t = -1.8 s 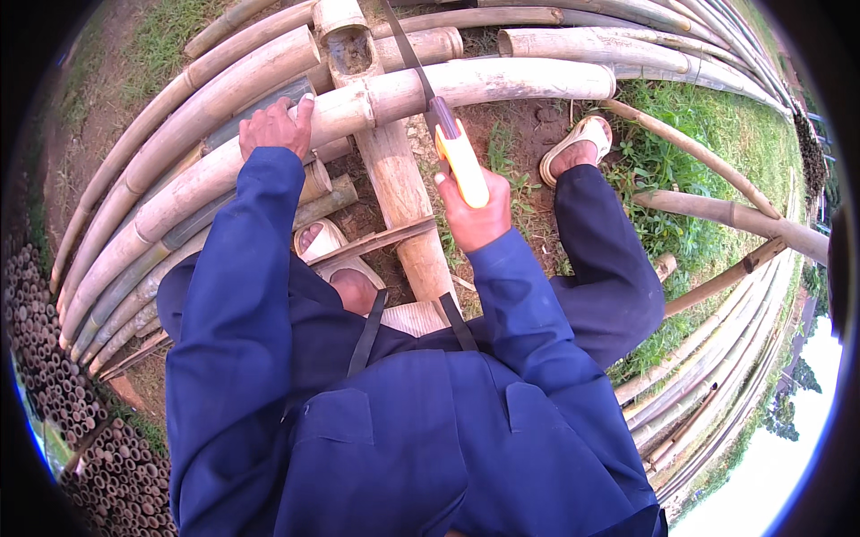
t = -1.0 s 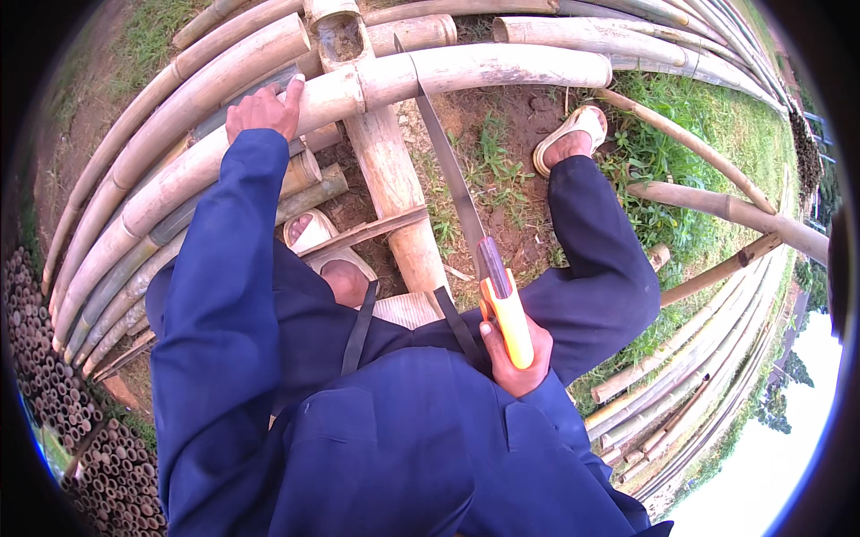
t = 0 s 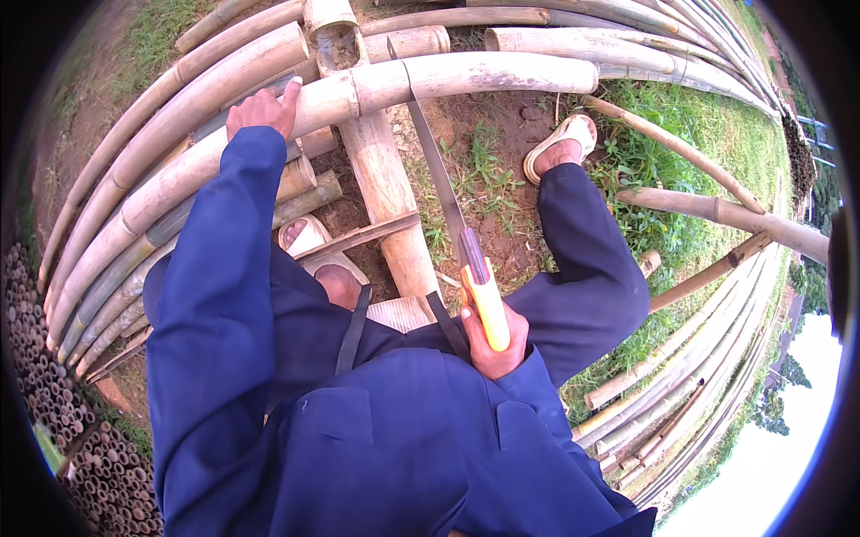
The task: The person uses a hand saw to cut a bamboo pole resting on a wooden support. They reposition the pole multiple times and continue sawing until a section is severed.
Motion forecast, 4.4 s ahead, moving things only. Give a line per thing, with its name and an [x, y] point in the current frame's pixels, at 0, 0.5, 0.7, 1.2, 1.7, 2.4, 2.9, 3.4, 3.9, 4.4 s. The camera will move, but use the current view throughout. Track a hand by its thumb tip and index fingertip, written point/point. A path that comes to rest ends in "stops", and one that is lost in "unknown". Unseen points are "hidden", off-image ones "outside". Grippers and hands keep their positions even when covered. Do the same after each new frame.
hand saw with yellow-orange handle: [457, 222] [453, 221] [428, 101] [420, 106] [419, 113] [425, 189] [433, 194] [420, 168] [457, 241] [436, 183]
long pale bamboo pole: [195, 166] [194, 167] [199, 155] [195, 165] [179, 163] [181, 161] [173, 171] stops
short pale bamboo section: [503, 71] [501, 74] [521, 78] [521, 85] [525, 85] [502, 119] stops
left hand: [295, 80]/[269, 94] [292, 83]/[269, 95] [302, 72]/[279, 85] [297, 76]/[274, 89] [290, 72]/[261, 84] [268, 76]/[243, 92] [276, 75]/[245, 94] [282, 71]/[252, 88] [281, 68]/[250, 85] [288, 68]/[255, 84]
right hand: [466, 309]/[471, 277] [459, 298]/[460, 282] [431, 174]/[437, 179] [428, 179]/[430, 178] [426, 182]/[429, 180] [442, 270]/[443, 244] [446, 268]/[450, 248] [423, 232]/[418, 224] [496, 328]/[501, 343] [457, 258]/[455, 264]

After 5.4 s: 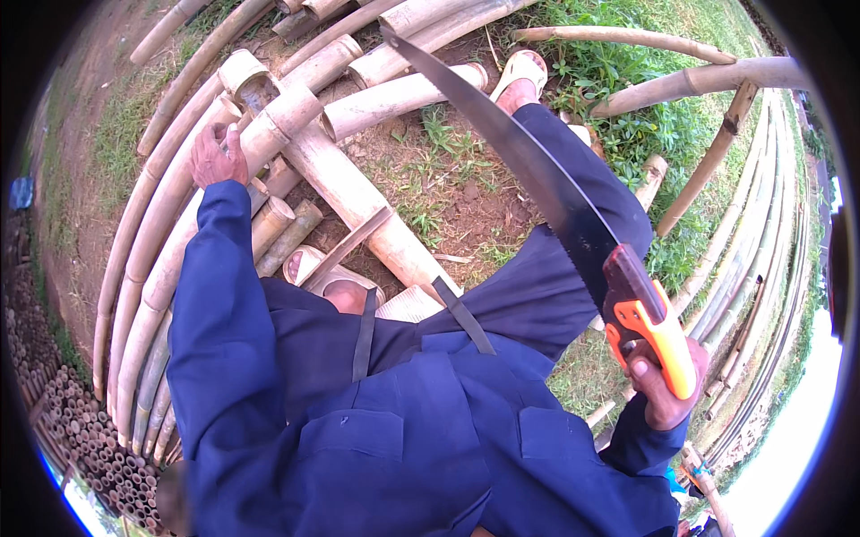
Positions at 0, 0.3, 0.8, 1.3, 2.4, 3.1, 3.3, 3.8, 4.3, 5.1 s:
hand saw with yellow-orange handle: [585, 231] [688, 219] [579, 273] [578, 131] [590, 146] [590, 146] [590, 146] [590, 146] [590, 146] hidden
short pale bamboo section: [400, 95] [400, 95] [400, 95] [408, 90] [449, 112] [690, 68] [693, 162] [611, 305] [599, 293] hidden
left hand: [236, 125]/[224, 125] [356, 126]/[343, 117] [391, 145]/[376, 130] [357, 130]/[328, 140] [441, 181]/[437, 190] [250, 243]/[247, 232] [199, 242]/[196, 231] [193, 227]/[190, 218] [182, 241]/[177, 229] [218, 344]/[175, 338]
right hand: [634, 365]/[636, 331] [690, 319]/[698, 301] [561, 302]/[566, 291] [561, 278]/[561, 266] [448, 107]/[440, 116] [695, 45]/[663, 48] [686, 154]/[676, 158] [599, 303]/[605, 308] [588, 289]/[597, 294] [377, 65]/[397, 46]

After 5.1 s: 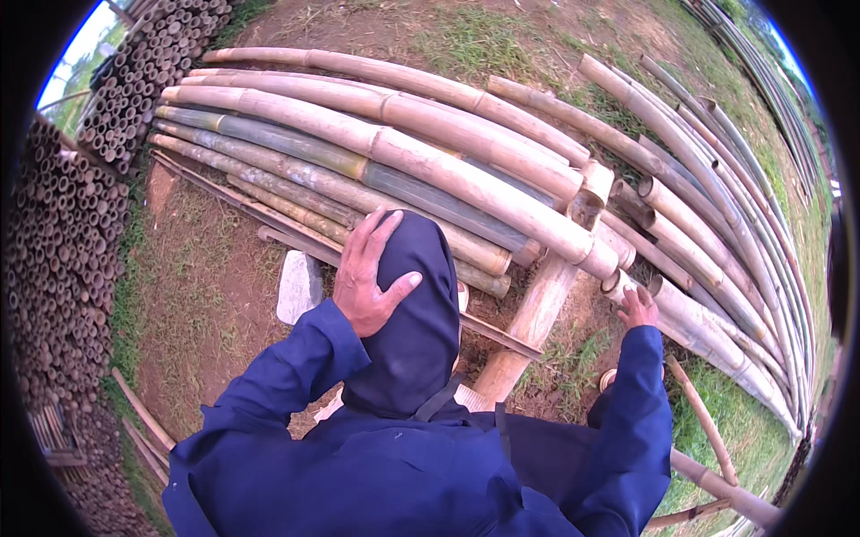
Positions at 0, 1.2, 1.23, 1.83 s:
long pale bamboo pole: [403, 152] [396, 167] [397, 165] [383, 154]
left hand: [413, 273]/[393, 214] [387, 264]/[381, 218] stops
right hand: [624, 286]/[635, 285] [551, 217]/[563, 224] [549, 219]/[559, 225] [556, 214]/[557, 220]

